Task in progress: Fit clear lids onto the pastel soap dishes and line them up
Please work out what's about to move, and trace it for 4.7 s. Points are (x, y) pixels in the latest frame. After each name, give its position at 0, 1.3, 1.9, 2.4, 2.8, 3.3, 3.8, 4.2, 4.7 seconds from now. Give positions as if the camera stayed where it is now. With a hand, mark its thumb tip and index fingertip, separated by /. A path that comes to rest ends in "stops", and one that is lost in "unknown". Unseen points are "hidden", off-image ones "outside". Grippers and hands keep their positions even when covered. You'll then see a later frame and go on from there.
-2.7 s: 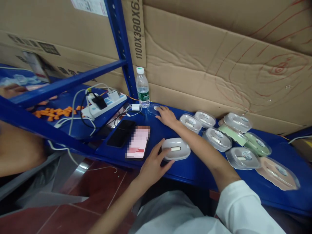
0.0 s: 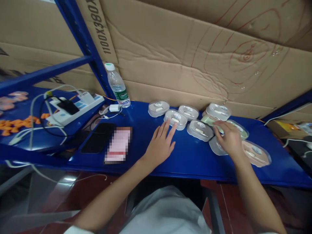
gray soap dish tray: (159, 109) (159, 109) (159, 109) (161, 107) (162, 109) (162, 109) (158, 107) (158, 109) (168, 105)
gray soap dish tray: (175, 120) (168, 123) (169, 124) (173, 127) stops
gray soap dish tray: (200, 131) (192, 128) (192, 127) (196, 132) stops
clear plastic lid: (159, 107) (159, 107) (159, 107) (161, 105) (161, 106) (152, 106) (142, 107) stops
clear plastic lid: (175, 118) (168, 121) (168, 120) (175, 121) stops
clear plastic lid: (200, 129) (192, 126) (193, 124) (204, 129) stops
left hand: (172, 144)/(175, 127) (174, 129)/(175, 128) (174, 124)/(176, 121) (163, 109)/(167, 105) (158, 110)/(157, 104) (155, 109)/(157, 108) (157, 113)/(161, 110) (159, 115)/(161, 111) (161, 108)/(164, 106)
right hand: (218, 126)/(215, 123) (186, 130)/(187, 126) (189, 129)/(188, 124) (193, 112)/(189, 108) (191, 115)/(189, 107) (186, 114)/(183, 113) (183, 120)/(184, 116) (182, 119)/(183, 116) (182, 110)/(182, 111)

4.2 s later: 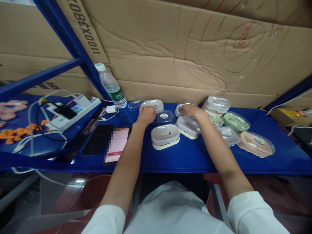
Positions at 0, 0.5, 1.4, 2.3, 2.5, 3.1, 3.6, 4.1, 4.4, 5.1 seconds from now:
gray soap dish tray: (153, 106) (162, 101) (158, 106) (155, 107) (144, 100) (156, 106) (156, 106) (156, 104) (155, 102) (160, 103)
gray soap dish tray: (165, 135) (165, 135) (165, 135) (162, 125) (159, 122) (165, 121) (161, 121) (157, 121) (159, 110) (156, 110)
clear plastic lid: (185, 107) (185, 105) (183, 101) stops
left hand: (156, 112)/(158, 109) (157, 105)/(159, 102) (155, 107)/(153, 99) (161, 112)/(154, 101) (153, 106)/(144, 98) (143, 111)/(142, 101) (147, 106)/(141, 101) (158, 110)/(155, 102) (151, 104)/(149, 99) (154, 102)/(150, 98)
right hand: (180, 114)/(181, 112) (179, 105)/(179, 106) (176, 108)/(170, 103) (171, 133)/(162, 124) (168, 128)/(156, 121) (172, 118)/(164, 111) (166, 121)/(163, 119) (165, 123)/(159, 122) (168, 111)/(163, 109) (168, 103)/(163, 100)

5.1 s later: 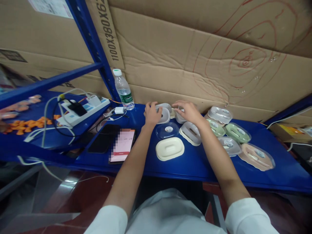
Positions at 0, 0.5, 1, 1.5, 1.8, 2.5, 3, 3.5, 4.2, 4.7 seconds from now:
gray soap dish tray: (163, 115) (161, 112) (157, 107) (158, 107) (156, 106) stops
gray soap dish tray: (191, 133) (191, 133) (191, 133) (191, 133) (191, 133) (190, 131) (187, 131) (185, 132) (175, 112) (181, 128)
cream soap dish base: (170, 149) (170, 149) (170, 149) (170, 149) (170, 149) (170, 131) (149, 102) (141, 109) stops
cream soap dish base: (189, 140) (189, 140) (189, 140) (189, 140) (189, 140) (187, 139) (184, 138) stops
left hand: (160, 108)/(157, 103) (153, 106)/(152, 106) (155, 106)/(153, 103) (159, 107)/(155, 102) (163, 108)/(160, 101) (170, 139)/(170, 128) (154, 105)/(150, 101) (145, 115)/(144, 106) (176, 158)/(180, 146) (180, 158)/(184, 146)
right hand: (175, 109)/(171, 106) (169, 124)/(164, 121) (168, 122)/(162, 117) (172, 121)/(168, 117) (188, 111)/(184, 106) (187, 137)/(187, 132) (189, 134)/(186, 131) (188, 135)/(185, 132) (185, 117)/(178, 113) (216, 152)/(224, 139)

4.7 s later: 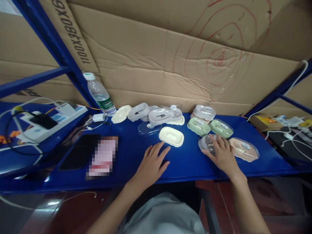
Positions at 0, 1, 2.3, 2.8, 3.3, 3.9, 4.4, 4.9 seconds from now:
gray soap dish tray: (211, 144) (177, 161) (161, 118) (156, 118) (153, 120) stops
clear plastic lid: (211, 142) (187, 137) (189, 138) (189, 138) (189, 138) (189, 138) (192, 150) (185, 141)
cream soap dish base: hidden hidden (171, 163) (173, 163) (182, 120) (164, 108) stops
left hand: (167, 161)/(171, 148) (175, 172)/(177, 167) (156, 125)/(157, 121) (154, 131)/(154, 120) (155, 152)/(156, 142) (156, 153)/(158, 146) (158, 155)/(161, 149) (158, 155)/(162, 151)
right hand: (204, 149)/(210, 135) (182, 143)/(182, 132) (175, 178)/(174, 162) (176, 176)/(174, 160) (182, 131)/(182, 120) (171, 110)/(171, 105) (193, 159)/(191, 146) (184, 138)/(181, 136)

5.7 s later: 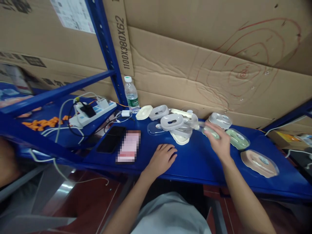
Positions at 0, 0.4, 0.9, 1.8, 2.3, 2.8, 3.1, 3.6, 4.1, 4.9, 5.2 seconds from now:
green soap dish tray: (212, 133) (212, 133) (212, 133) (201, 157) (198, 158) (178, 130) (156, 100) (154, 103) (150, 106) stops
clear plastic lid: (207, 129) (179, 106) (178, 108) hidden hidden hidden hidden hidden hidden hidden hidden
clear plastic lid: (215, 131) (215, 131) (215, 131) (208, 137) (173, 106) (169, 107) stops
cream soap dish base: hidden hidden hidden hidden hidden (195, 161) (196, 156) (200, 155) (204, 129) (185, 106) (189, 111)
left hand: (175, 154)/(178, 152) (176, 154)/(178, 151) (176, 153)/(178, 151) (201, 168)/(206, 161) (198, 168)/(199, 163) (179, 140)/(180, 134) (157, 104)/(157, 102) (153, 109)/(153, 101) (153, 116)/(150, 106) (181, 151)/(185, 145) (182, 153)/(186, 148)
right hand: (203, 130)/(203, 124) (174, 101)/(177, 102) (186, 112)/(188, 107) (214, 145)/(213, 137) (172, 105)/(171, 101) (205, 158)/(203, 147) (199, 165)/(196, 154) (201, 164)/(198, 160) (208, 137)/(206, 135) (189, 108)/(187, 106) (195, 116)/(195, 108)

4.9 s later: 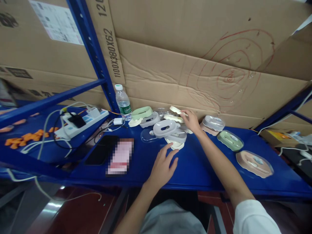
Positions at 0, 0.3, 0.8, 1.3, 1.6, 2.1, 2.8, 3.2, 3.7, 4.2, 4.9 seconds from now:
gray soap dish tray: (214, 123) (214, 123) (214, 123) (214, 123) (214, 123) (207, 116) (197, 105) (157, 105) (155, 106) (160, 109) (153, 110)
clear plastic lid: (214, 121) (214, 121) (213, 121) (197, 114) (169, 111) (168, 110) (168, 110) hidden hidden hidden hidden
cream soap dish base: (177, 111) (182, 117) (184, 118) (184, 118) (184, 118) (184, 118) (184, 118) (184, 118) hidden hidden hidden
left hand: (176, 158)/(179, 151) (177, 160)/(180, 154) (178, 162)/(182, 158) (178, 162)/(182, 159) (177, 164)/(181, 160) (178, 163)/(182, 160) (179, 164)/(182, 162) (178, 166)/(182, 163) (179, 166)/(182, 163) (174, 158)/(178, 156) (165, 157)/(168, 155)
right hand: (182, 113)/(181, 111) (189, 121)/(188, 113) (214, 125)/(214, 120) (195, 117)/(194, 113) (172, 111)/(172, 107) unknown

